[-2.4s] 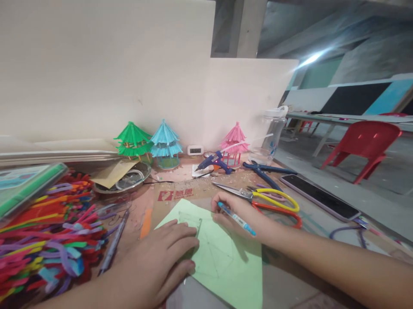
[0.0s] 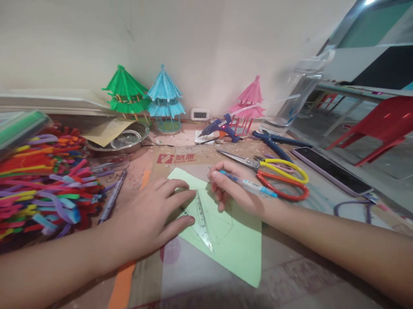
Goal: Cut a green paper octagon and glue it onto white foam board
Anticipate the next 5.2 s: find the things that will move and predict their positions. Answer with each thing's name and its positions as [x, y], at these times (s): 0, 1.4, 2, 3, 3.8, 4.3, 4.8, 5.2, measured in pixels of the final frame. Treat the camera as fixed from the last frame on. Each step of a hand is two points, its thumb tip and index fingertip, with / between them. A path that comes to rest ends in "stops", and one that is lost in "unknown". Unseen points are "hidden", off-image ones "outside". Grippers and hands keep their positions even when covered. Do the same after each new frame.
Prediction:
clear triangle ruler: [201, 223] [203, 229] stops
left hand: [191, 215]/[196, 197] [197, 228]/[203, 205] [189, 224]/[200, 225] [196, 228]/[199, 227] [197, 227]/[198, 229] stops
right hand: [206, 173]/[211, 180] [211, 173]/[201, 183] stops

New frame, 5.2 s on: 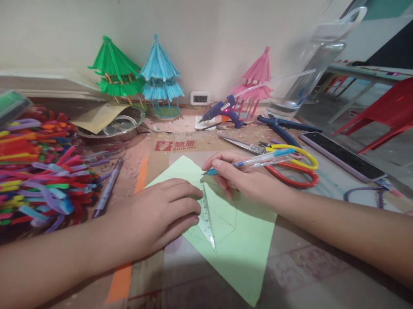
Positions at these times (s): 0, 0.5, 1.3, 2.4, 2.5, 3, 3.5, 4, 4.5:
left hand: [197, 216]/[198, 219] [196, 216]/[198, 218] [196, 217]/[198, 218] [197, 216]/[198, 219] [197, 216]/[198, 219] [197, 216]/[197, 219] [198, 215]/[199, 219] [198, 208]/[195, 224] [201, 205]/[196, 223]

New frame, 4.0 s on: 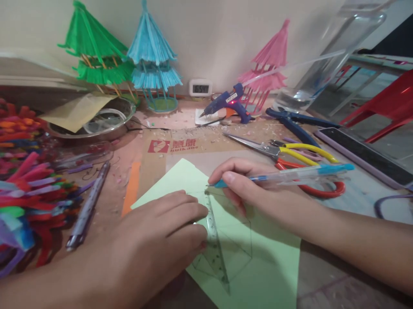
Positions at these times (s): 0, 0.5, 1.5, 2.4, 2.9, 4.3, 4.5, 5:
blue and clear pen: [281, 176] [281, 177] [273, 178] [270, 179] stops
right hand: [219, 174]/[211, 185] [218, 176]/[211, 186] [221, 184]/[233, 192] [218, 185]/[230, 193] stops

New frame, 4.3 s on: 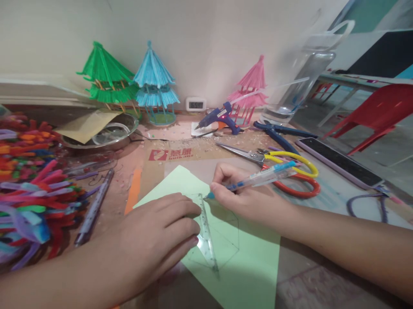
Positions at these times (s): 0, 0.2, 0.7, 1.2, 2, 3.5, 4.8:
light green paper sheet: [221, 242] [221, 242] [221, 242] [221, 242] [221, 242] [209, 230] [213, 242]
clear triangle ruler: [205, 239] [204, 238] [203, 239] [203, 239] [178, 226] hidden hidden
blue and clear pen: [250, 180] [250, 180] [249, 180] [249, 181] [245, 175] [211, 148] [202, 168]
left hand: [195, 231]/[197, 240] [196, 232]/[195, 240] [198, 233]/[195, 239] [197, 236]/[194, 239] [148, 247]/[152, 226] [164, 170]/[174, 164] [169, 182]/[179, 183]
right hand: [211, 187]/[220, 193] [211, 187]/[220, 192] [211, 186]/[220, 193] [210, 186]/[220, 192] [203, 174]/[213, 183] [216, 159]/[221, 161] [212, 140]/[213, 135]

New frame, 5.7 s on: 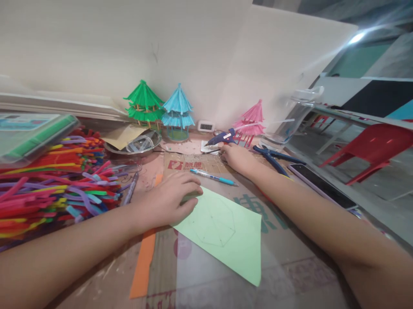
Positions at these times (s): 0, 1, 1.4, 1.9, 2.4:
left hand: [195, 199]/[201, 198] [200, 210]/[209, 192] [201, 209]/[215, 201] [200, 209]/[211, 196] [198, 206]/[197, 176]
right hand: [224, 155]/[220, 151] [223, 189]/[215, 187] [223, 196]/[222, 199] [231, 173]/[228, 175] [237, 161]/[232, 160]

